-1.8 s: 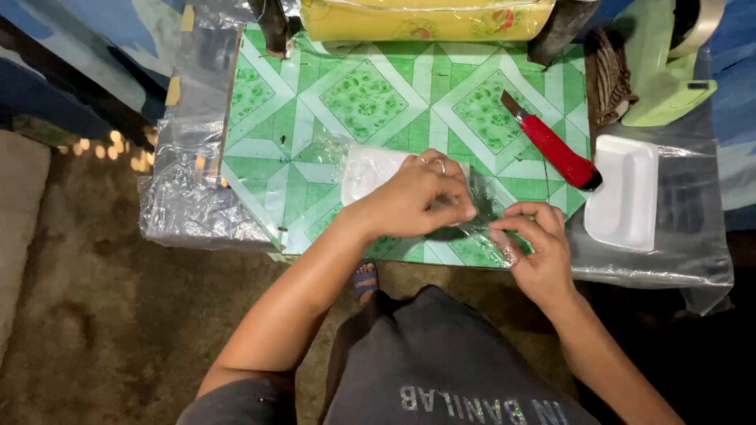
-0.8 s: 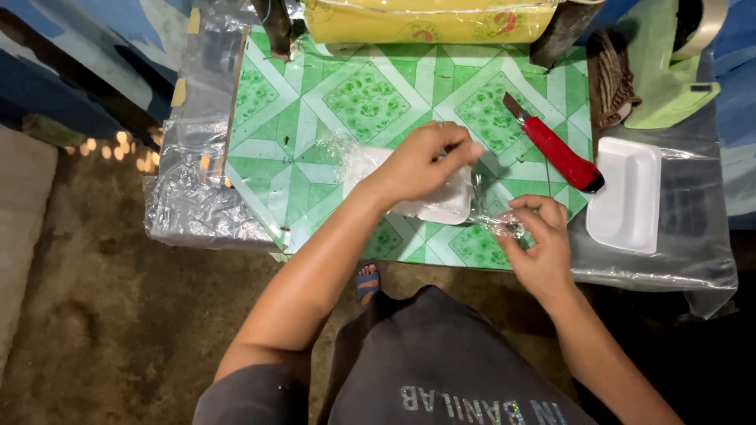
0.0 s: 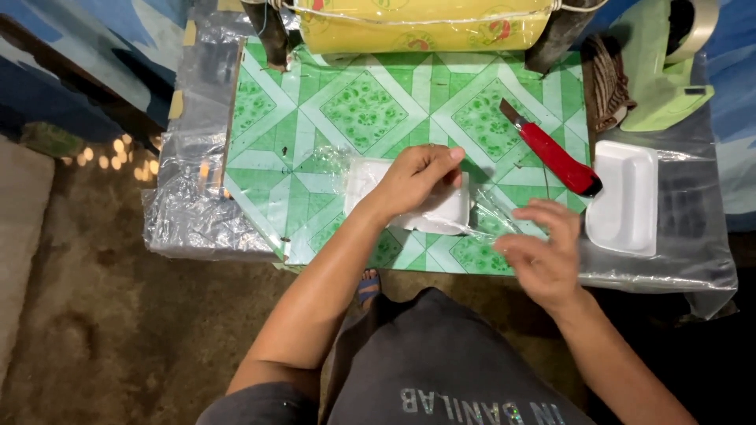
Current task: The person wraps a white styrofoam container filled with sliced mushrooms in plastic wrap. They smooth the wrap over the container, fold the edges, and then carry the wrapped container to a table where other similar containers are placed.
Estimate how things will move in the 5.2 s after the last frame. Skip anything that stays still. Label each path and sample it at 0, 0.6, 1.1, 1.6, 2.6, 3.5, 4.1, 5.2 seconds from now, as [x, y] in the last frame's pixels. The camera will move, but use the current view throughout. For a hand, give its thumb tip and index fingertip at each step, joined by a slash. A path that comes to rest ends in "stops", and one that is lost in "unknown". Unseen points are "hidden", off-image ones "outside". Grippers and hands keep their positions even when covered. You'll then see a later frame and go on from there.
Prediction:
left hand: [463, 152]/[459, 187] [464, 173]/[456, 190] [464, 162]/[450, 168] [459, 172]/[452, 168] [441, 181]/[459, 170] [537, 190]/[507, 205] [529, 164]/[502, 177] [532, 186]/[509, 191]
right hand: [501, 240]/[497, 237] [560, 184]/[550, 188] [540, 178]/[544, 196] [515, 179]/[531, 197] [546, 193]/[529, 203] [523, 212]/[524, 217] [534, 229]/[532, 238] [538, 200]/[543, 222]

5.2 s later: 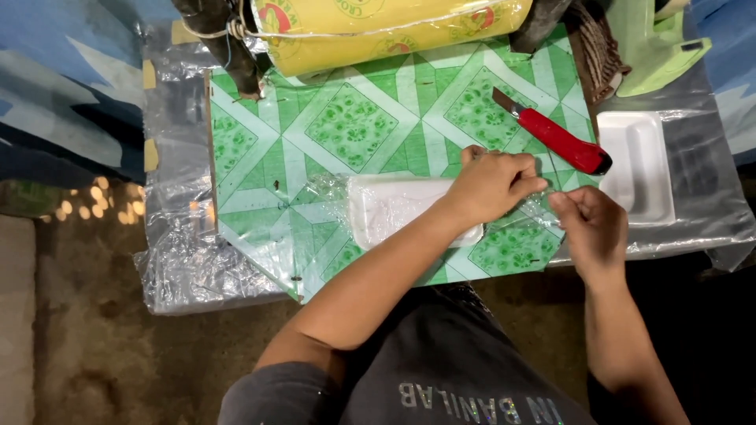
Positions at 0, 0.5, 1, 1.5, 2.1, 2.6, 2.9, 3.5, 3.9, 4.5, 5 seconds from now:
clear plastic wrap sheet: [423, 211] [421, 211] [417, 214] [411, 213] [411, 213] [401, 216] [403, 215] [399, 217] [400, 216] [395, 220] [390, 227]
left hand: [548, 183]/[523, 191] [518, 124]/[527, 125] [488, 106]/[512, 117] [539, 131]/[554, 134] [250, 173]/[254, 167] [316, 177]/[307, 205] [216, 214]/[228, 245] [277, 192]/[278, 222] [201, 297]/[204, 320] [336, 291]/[313, 287] [290, 404]/[305, 369]
right hand: [554, 192]/[562, 214] [533, 192]/[543, 199] [488, 194]/[493, 185] [537, 176]/[532, 162] [382, 262]/[377, 167] [361, 279]/[354, 174] [364, 285]/[358, 173] [366, 284]/[360, 172] [374, 282]/[356, 169] [379, 285]/[357, 170] [382, 286]/[353, 173]

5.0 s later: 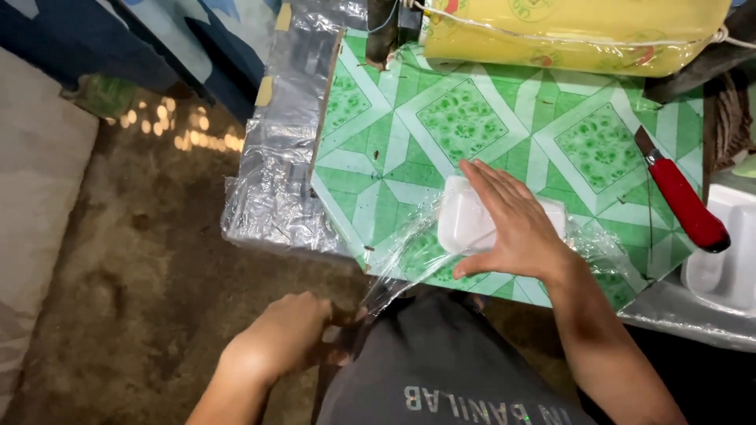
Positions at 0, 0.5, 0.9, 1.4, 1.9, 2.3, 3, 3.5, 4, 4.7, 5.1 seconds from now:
left hand: [345, 361]/[362, 334] [313, 344]/[372, 309] [301, 328]/[311, 330] [420, 200]/[400, 203] [403, 254]/[396, 168] [286, 179]/[294, 169] [344, 248]/[337, 245] [337, 187]/[339, 184] [335, 180]/[334, 178] [332, 184]/[330, 181] [319, 192]/[317, 192]
right hand: [454, 281]/[464, 166] [452, 272]/[461, 171] [451, 271]/[460, 168] [465, 247]/[478, 159] [454, 221]/[437, 186] [441, 279]/[427, 221] [439, 284]/[421, 224] [446, 285]/[426, 219] [491, 226]/[492, 237] [477, 197]/[502, 186] [554, 188]/[563, 187]

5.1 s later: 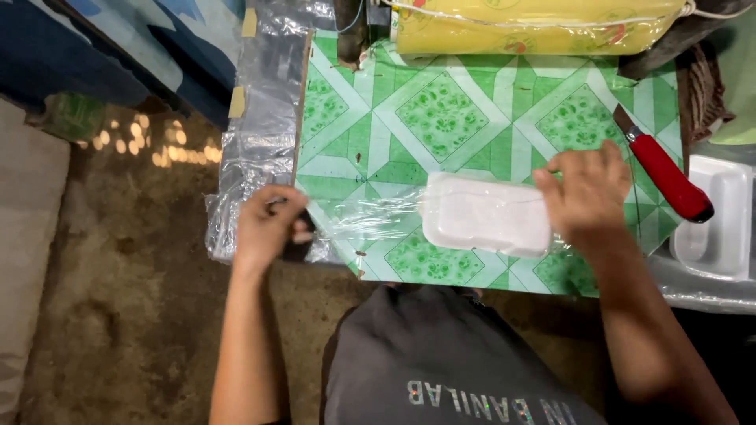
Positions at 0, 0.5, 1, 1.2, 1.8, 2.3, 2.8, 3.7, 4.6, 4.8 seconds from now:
white styrofoam tray of mushrooms: [488, 214] [493, 212] [521, 169] [544, 194] [538, 260] [503, 303] [499, 319] [503, 325] [502, 334] [504, 328]
clear plastic wrap sheet: [475, 214] [490, 212] [520, 169] [541, 194] [536, 257] [503, 290] [499, 309] [512, 300] [503, 306] [513, 303]
left hand: [305, 199]/[303, 199] [486, 250]/[488, 211] [498, 151]/[482, 150] [501, 173]/[499, 191] [511, 254]/[504, 252] [518, 221]/[523, 230] [521, 271]/[526, 237] [574, 144]/[525, 137] [617, 175]/[525, 186] [590, 203]/[536, 199]
right hand: [541, 173]/[549, 171] [646, 200]/[663, 179] [649, 229]/[641, 238] [616, 231]/[604, 189] [573, 230]/[547, 196] [559, 267]/[525, 239] [533, 266]/[524, 241] [507, 324]/[548, 234] [504, 340]/[552, 249] [505, 328]/[543, 246]

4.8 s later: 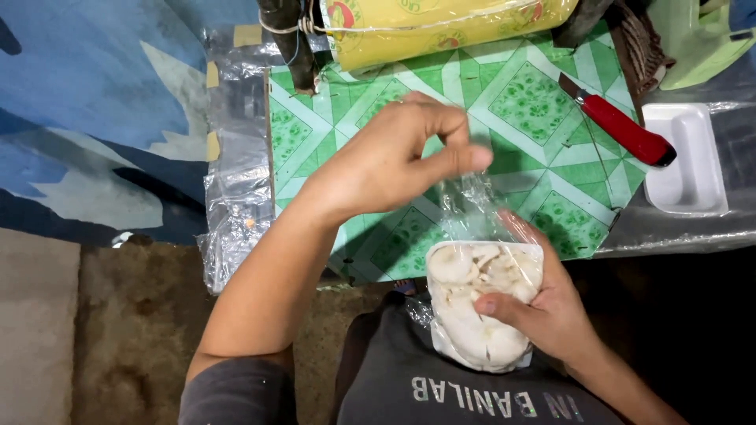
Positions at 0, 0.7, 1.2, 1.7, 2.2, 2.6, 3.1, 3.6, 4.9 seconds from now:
white styrofoam tray of mushrooms: [483, 305] [490, 291] [484, 302] [494, 308] [498, 297] [476, 298] [485, 297] [492, 300] [499, 306]
clear plastic wrap sheet: [480, 277] [496, 266] [486, 283] [494, 286] [504, 273] [480, 270] [488, 268] [496, 278] [506, 280]
left hand: [490, 165]/[450, 173] [479, 158]/[491, 165] [495, 230]/[482, 234] [506, 256]/[503, 175] [442, 158]/[490, 140] [507, 187]/[548, 174] [558, 175]/[530, 175] [502, 237]/[502, 233] [484, 154]/[508, 126]
right hand: [477, 303]/[500, 218] [496, 275]/[506, 220] [511, 254]/[506, 233] [516, 307]/[512, 235] [498, 285]/[515, 194] [472, 295]/[467, 239] [484, 285]/[485, 235] [541, 260]/[495, 229] [504, 297]/[497, 249]

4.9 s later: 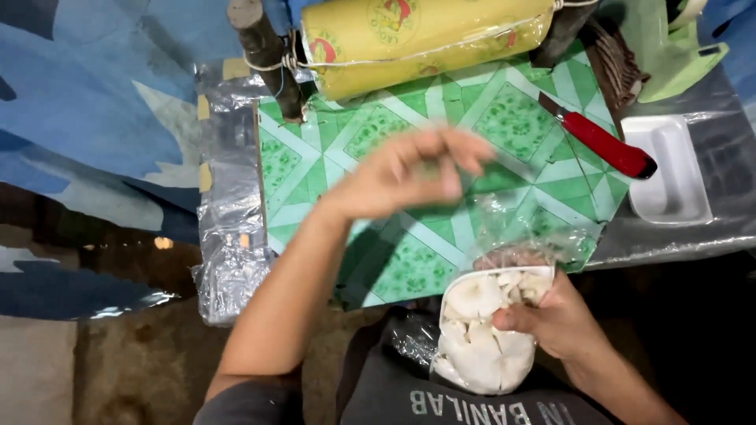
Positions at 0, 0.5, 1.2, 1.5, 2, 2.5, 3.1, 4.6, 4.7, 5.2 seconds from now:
white styrofoam tray of mushrooms: [490, 328] [470, 323] [488, 322] [490, 324] [490, 337] [492, 337] [491, 339] [487, 313] [484, 314] [492, 321]
clear plastic wrap sheet: [496, 302] [473, 300] [493, 296] [495, 301] [496, 312] [492, 318] [493, 316] [487, 313] [484, 314] [492, 321]
left hand: [462, 186]/[482, 161] [524, 176]/[556, 213] [444, 119]/[440, 140] [501, 255]/[493, 264] [510, 278]/[475, 288] [504, 300]/[510, 272] [503, 268]/[474, 284] [463, 250]/[470, 261] [459, 253]/[471, 260] [499, 288]/[508, 254]
right hand: [494, 320]/[486, 270] [460, 299]/[453, 260] [488, 302]/[476, 263] [490, 314]/[490, 280] [543, 278]/[553, 304] [536, 274]/[533, 270] [545, 262]/[553, 289] [559, 232]/[479, 251] [581, 270]/[478, 265] [528, 310]/[501, 286]

